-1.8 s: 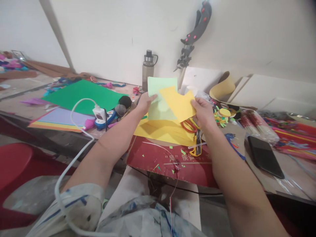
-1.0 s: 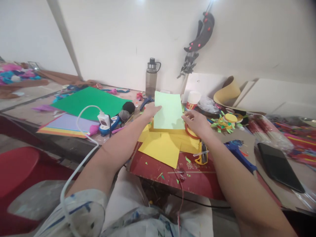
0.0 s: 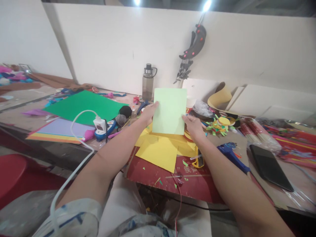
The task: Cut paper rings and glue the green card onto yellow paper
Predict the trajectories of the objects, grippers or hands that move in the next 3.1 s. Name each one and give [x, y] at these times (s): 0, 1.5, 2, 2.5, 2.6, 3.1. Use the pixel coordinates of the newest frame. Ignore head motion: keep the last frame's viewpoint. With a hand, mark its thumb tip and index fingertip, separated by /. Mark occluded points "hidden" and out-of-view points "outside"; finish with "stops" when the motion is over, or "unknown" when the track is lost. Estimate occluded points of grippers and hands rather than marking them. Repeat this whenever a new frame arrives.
pale green paper sheet: [169, 111] [162, 135] stops
left hand: [160, 101]/[163, 105] [160, 124]/[155, 121] [158, 121]/[153, 119] [156, 118]/[152, 116] [164, 122]/[161, 119] [163, 118]/[163, 120]
right hand: [182, 115]/[181, 122] [181, 130]/[178, 127] [178, 129]/[178, 128] [179, 130]/[178, 129] [178, 129]/[177, 129] [171, 111]/[174, 104]

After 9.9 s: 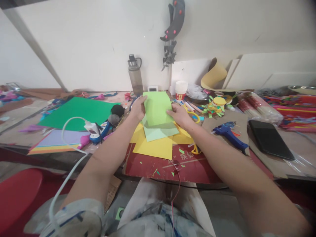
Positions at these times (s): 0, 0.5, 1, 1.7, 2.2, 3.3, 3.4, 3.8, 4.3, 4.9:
pale green paper sheet: [161, 132] [161, 132] [161, 132] [161, 132] [149, 127] [152, 130] [152, 130] [150, 127] [151, 126] [150, 130]
lime green card: [159, 109] [156, 118] [157, 123] [154, 126] [146, 126] [147, 127] [148, 126] [147, 121] [149, 122] [146, 126]
left hand: [148, 97]/[147, 96] [152, 106]/[146, 106] [151, 119]/[147, 110] [148, 120]/[145, 111] unknown
right hand: [166, 112]/[166, 112] [163, 120]/[167, 113] [167, 126]/[167, 118] [167, 125]/[168, 120] [158, 130]/[157, 124] [166, 125]/[157, 124] [164, 120]/[161, 116] [164, 125]/[163, 120] [165, 127]/[165, 123] [165, 126]/[166, 125]

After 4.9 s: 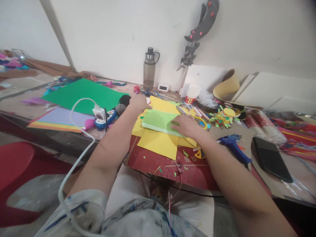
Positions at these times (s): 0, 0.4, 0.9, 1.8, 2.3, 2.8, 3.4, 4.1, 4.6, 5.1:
pale green paper sheet: [162, 125] [171, 126] stops
lime green card: [161, 120] [170, 120] stops
blue hot glue gun: [234, 147] [234, 147] [234, 147] [231, 142] [260, 125] [234, 133] [259, 120] [263, 123] [251, 128] [234, 122]
brown cardboard piece: [232, 137] [232, 137] [232, 137] [232, 137] [245, 111] [217, 132] [228, 137] [230, 145] [225, 145] [220, 144]
left hand: [154, 108]/[147, 106] [174, 129]/[175, 117] [176, 126]/[174, 116] unknown
right hand: [171, 125]/[172, 124] [188, 107]/[185, 107] [191, 104]/[188, 104] [235, 149]/[234, 144] [245, 126]/[242, 121] [236, 137]/[231, 130] [243, 123]/[246, 124] [247, 125]/[246, 126] [238, 128]/[241, 130] [223, 122]/[225, 125]

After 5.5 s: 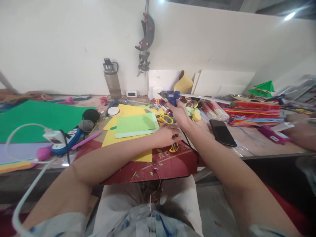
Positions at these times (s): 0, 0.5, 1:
blue hot glue gun: [171, 97] [157, 106] [157, 110]
left hand: [183, 139]/[181, 136] [146, 124]/[147, 124] [145, 125]/[146, 126]
right hand: [166, 103]/[168, 103] [150, 110]/[153, 110] [151, 115]/[153, 113]

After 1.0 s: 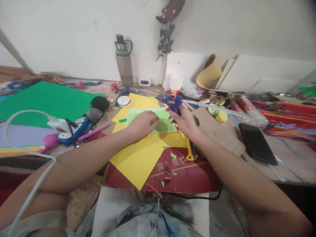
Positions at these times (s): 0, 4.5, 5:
blue hot glue gun: [174, 105] [155, 108] [156, 108]
round yellow paper craft: [221, 116] hidden [224, 106]
left hand: [157, 121]/[158, 121] [165, 116]/[161, 121] [165, 116]/[161, 121]

